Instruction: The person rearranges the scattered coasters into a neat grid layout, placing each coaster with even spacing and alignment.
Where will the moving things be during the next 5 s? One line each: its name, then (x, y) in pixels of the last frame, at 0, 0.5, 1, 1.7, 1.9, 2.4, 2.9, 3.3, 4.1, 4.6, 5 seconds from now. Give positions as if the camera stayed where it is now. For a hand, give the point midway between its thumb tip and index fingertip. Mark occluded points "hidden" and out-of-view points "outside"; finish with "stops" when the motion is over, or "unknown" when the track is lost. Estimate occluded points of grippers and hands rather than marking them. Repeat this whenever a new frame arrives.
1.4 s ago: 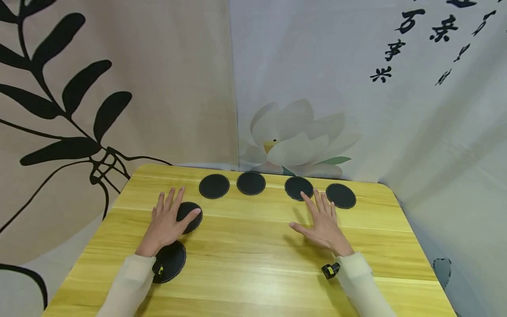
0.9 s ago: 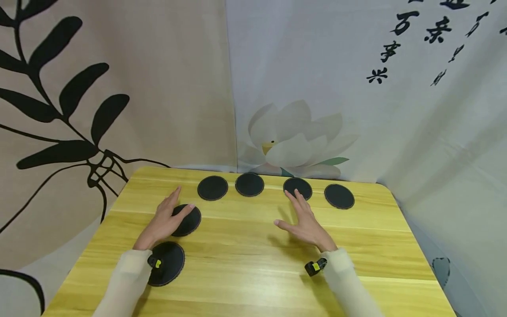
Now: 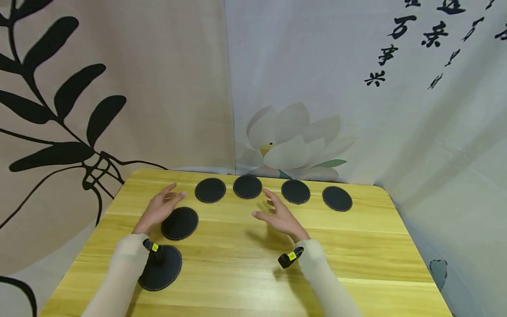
left hand: (175, 187) (178, 184) (182, 182) (186, 182) (187, 181) (189, 182) (194, 185) (194, 185) (192, 185) (196, 188) (200, 189)
right hand: (253, 200) (242, 195) (232, 190) (221, 183) (219, 182) (217, 184) (215, 187) (215, 187) (218, 187) (225, 190) (229, 191)

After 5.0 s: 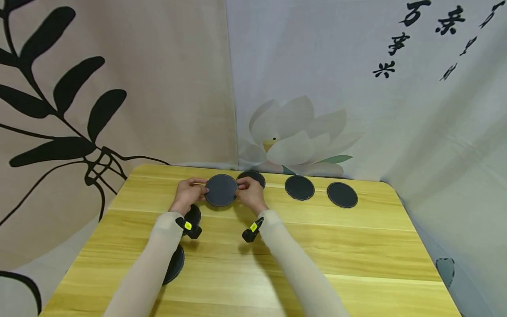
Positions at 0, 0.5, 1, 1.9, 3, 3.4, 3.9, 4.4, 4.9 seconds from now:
round black coaster: (221, 190) (229, 196) (236, 205) (252, 216) (255, 220) stops
left hand: (202, 185) (210, 191) (217, 200) (234, 211) (237, 215) (237, 215) (237, 216) (229, 211) (205, 210)
right hand: (232, 187) (239, 193) (246, 201) (263, 214) (265, 217) (265, 218) (266, 218) (259, 216) (240, 221)

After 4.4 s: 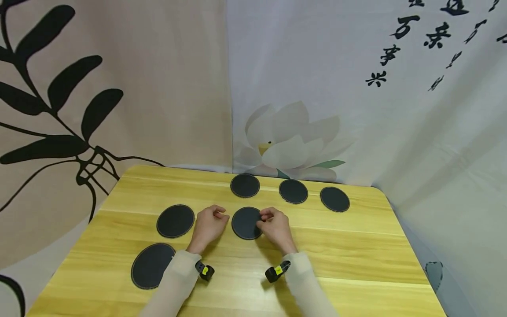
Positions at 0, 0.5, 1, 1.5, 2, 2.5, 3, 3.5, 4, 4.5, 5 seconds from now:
round black coaster: (154, 266) (154, 266) (154, 266) (154, 266) (153, 266) (158, 265) (158, 267) (161, 264) (170, 262) (181, 260) (193, 255)
left hand: (223, 213) (200, 212) (171, 221) (147, 235) (139, 250) (140, 254) (141, 256) (142, 257) (150, 255) (161, 252) (174, 246)
right hand: (253, 218) (235, 223) (215, 233) (193, 246) (178, 255) (170, 258) (170, 261) (174, 255) (184, 253) (196, 252) (207, 248)

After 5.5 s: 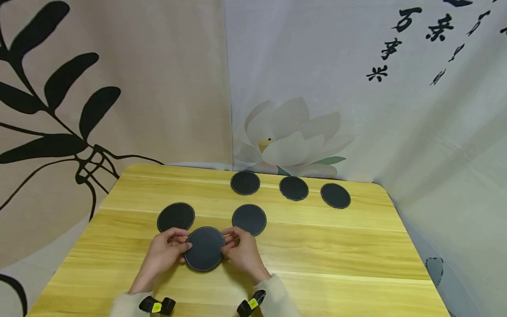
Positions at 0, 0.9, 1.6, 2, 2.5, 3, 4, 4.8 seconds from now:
round black coaster: (204, 248) (218, 243) (227, 242) (233, 240) (240, 236) (247, 229) (261, 225) (266, 224)
left hand: (186, 240) (199, 233) (208, 232) (214, 231) (222, 227) (230, 220) (241, 218) (247, 218)
right hand: (218, 242) (229, 237) (238, 236) (243, 234) (251, 230) (258, 224) (271, 219) (276, 217)

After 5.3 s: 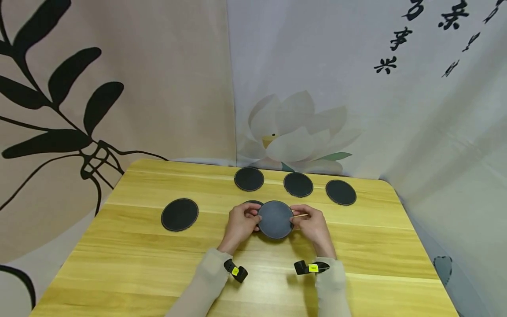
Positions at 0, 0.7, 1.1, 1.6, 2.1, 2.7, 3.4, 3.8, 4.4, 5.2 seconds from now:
round black coaster: (276, 219) (284, 218) (289, 218) stops
left hand: (257, 212) (267, 209) (271, 209) (272, 211) (271, 212) (270, 211) (271, 210) (262, 203) (230, 199) (189, 202)
right hand: (286, 213) (295, 213) (298, 215) (299, 216) (298, 217) (297, 215) (294, 215) (292, 211) (270, 211) (237, 217)

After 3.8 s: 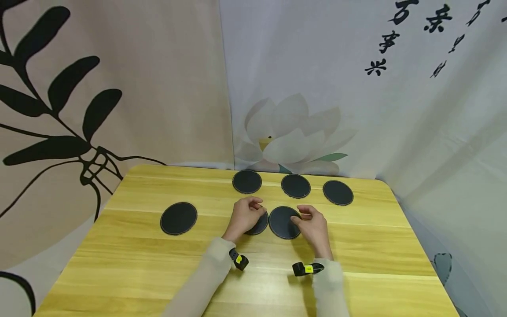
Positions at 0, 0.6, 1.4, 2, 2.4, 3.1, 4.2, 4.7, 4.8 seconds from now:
round black coaster: (179, 218) (179, 218) (179, 218) (179, 218) (179, 218) (179, 218) (181, 222) (187, 221) (190, 221)
left hand: (260, 205) (228, 201) (188, 205) (167, 208) (160, 208) (161, 211) (163, 217) (169, 216) (171, 217)
right hand: (290, 212) (268, 212) (235, 218) (216, 221) (206, 219) (195, 214) (191, 217) (199, 216) (200, 216)

